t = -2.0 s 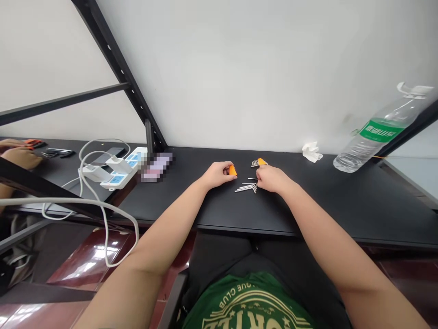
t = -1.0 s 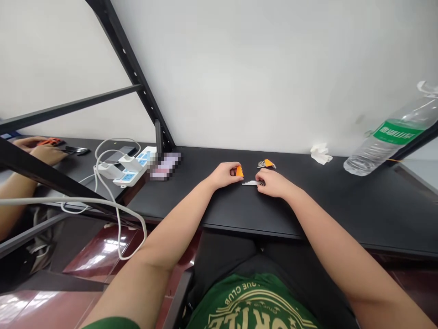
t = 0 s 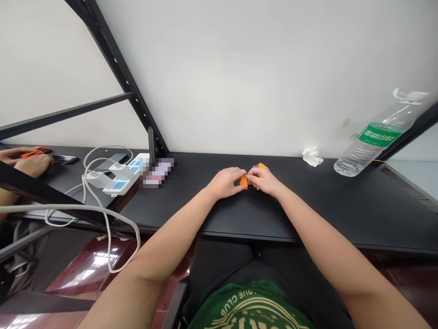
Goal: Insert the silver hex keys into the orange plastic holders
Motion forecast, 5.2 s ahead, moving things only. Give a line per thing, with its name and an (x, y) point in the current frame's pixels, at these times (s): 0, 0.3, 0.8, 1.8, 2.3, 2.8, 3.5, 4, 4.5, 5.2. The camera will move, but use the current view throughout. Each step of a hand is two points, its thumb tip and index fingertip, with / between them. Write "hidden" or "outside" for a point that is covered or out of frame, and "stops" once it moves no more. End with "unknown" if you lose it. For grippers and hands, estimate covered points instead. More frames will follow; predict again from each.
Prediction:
orange plastic hex key holder: (244, 181) (234, 174) stops
left hand: (245, 185)/(247, 177) (236, 180)/(237, 169) (237, 182)/(237, 170) (237, 182)/(239, 171) (237, 182)/(239, 170) (235, 181)/(237, 171) (233, 182)/(237, 171) (235, 183)/(236, 172) stops
right hand: (246, 175)/(251, 180) (260, 175)/(265, 180) (263, 177)/(266, 180) (264, 183)/(263, 183) (263, 182)/(263, 183) (257, 185)/(258, 184) (256, 186)/(256, 186) (251, 179)/(248, 183) (253, 179)/(251, 179) (260, 188)/(261, 189)

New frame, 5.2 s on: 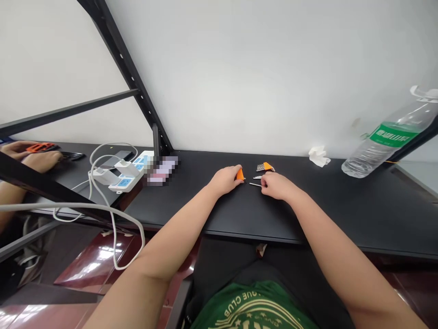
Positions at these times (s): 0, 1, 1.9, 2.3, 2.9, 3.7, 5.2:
right hand: (265, 188)/(266, 188) (258, 178)/(257, 182) (254, 183)/(249, 181) (267, 177)/(265, 179) (259, 181)/(258, 182) (266, 176)/(263, 177) (259, 179)/(256, 182)

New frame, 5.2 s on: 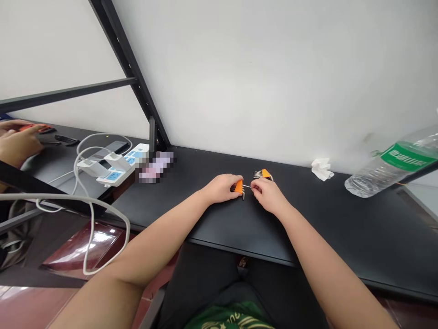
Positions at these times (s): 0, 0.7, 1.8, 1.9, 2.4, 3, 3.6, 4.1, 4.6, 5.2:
thin silver hex key: hidden hidden hidden hidden hidden hidden hidden (260, 185) (261, 188) (250, 186)
right hand: (255, 189)/(252, 191) (256, 189)/(251, 184) (253, 189)/(249, 192) (253, 188)/(248, 192) (254, 188)/(248, 189) (251, 186)/(248, 189) (247, 181)/(250, 189) (268, 188)/(265, 190) (268, 191)/(266, 193) (256, 189)/(256, 193)

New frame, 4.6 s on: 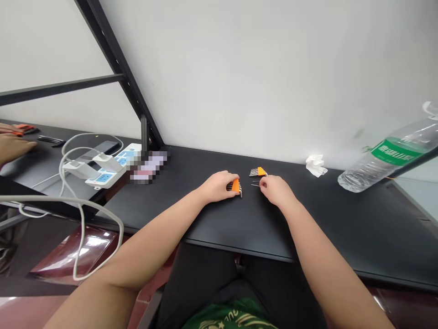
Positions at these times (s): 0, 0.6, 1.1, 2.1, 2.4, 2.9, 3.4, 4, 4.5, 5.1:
orange plastic hex key holder: (235, 186) (238, 185) (239, 189) (246, 190) (236, 185) (238, 187) (237, 187) (242, 184) (238, 181) (223, 169)
thin silver hex key: (257, 186) (246, 184) (247, 185) (249, 184) hidden hidden hidden hidden hidden hidden
thin silver hex key: (256, 181) hidden hidden hidden hidden (254, 187) (245, 183) (245, 178) hidden hidden
left hand: (237, 193)/(240, 180) (240, 194)/(242, 179) (240, 196)/(244, 182) (248, 198)/(252, 183) (239, 192)/(242, 178) (238, 194)/(243, 177) (238, 194)/(242, 181) (242, 193)/(245, 179) (240, 189)/(240, 176) (229, 176)/(228, 166)
right hand: (264, 188)/(262, 191) (252, 187)/(252, 191) (252, 184)/(250, 190) (245, 181)/(249, 185) (255, 181)/(259, 182) (258, 191)/(258, 192) (251, 185)/(248, 188) (244, 177)/(245, 183) (244, 183)/(244, 182) (260, 179)/(260, 179)

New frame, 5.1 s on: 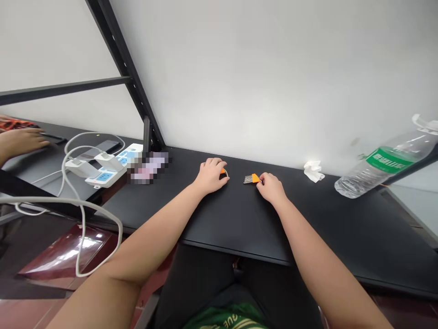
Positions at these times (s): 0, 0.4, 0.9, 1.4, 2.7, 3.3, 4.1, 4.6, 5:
orange plastic hex key holder: (255, 178) (241, 188) (241, 184) (240, 183) (243, 189) (235, 189) stops
bunch of silver hex keys: (248, 180) (235, 189) (234, 186) (234, 185) (247, 188) (251, 184) (258, 184) (258, 187) (259, 189)
left hand: (229, 179)/(229, 169) (241, 195)/(240, 187) (244, 192)/(240, 189) (244, 192)/(240, 189) (248, 197)/(241, 192) (240, 196)/(230, 192) stops
right hand: (260, 183)/(259, 182) (247, 191)/(248, 193) (246, 188)/(243, 189) (248, 186)/(247, 190) (247, 189)/(245, 179) (260, 185)/(251, 181) (264, 187)/(262, 177) (259, 191)/(262, 176) (259, 193)/(263, 177)

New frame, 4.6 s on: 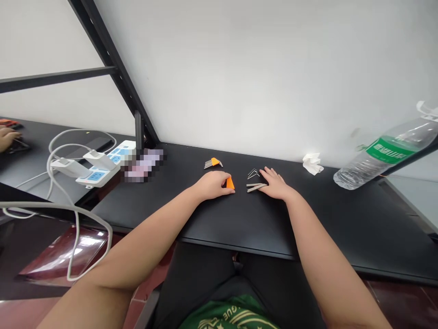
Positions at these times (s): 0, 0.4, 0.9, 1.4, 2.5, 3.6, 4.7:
orange plastic hex key holder: (230, 183) (230, 183) (231, 184) (231, 184) (230, 183) (239, 195) (235, 189)
silver hex key: hidden hidden hidden hidden (256, 181) (257, 183) (244, 184)
left hand: (234, 191)/(225, 187) (234, 191)/(225, 187) (234, 192)/(227, 187) (234, 192)/(228, 186) (234, 192)/(228, 186) (242, 206)/(238, 199) (238, 198)/(239, 184)
right hand: (256, 185)/(260, 171) (257, 188)/(260, 171) (265, 189)/(261, 181) (267, 192)/(262, 191) (263, 186)/(261, 190) (266, 187)/(264, 189) (251, 187)/(250, 189)

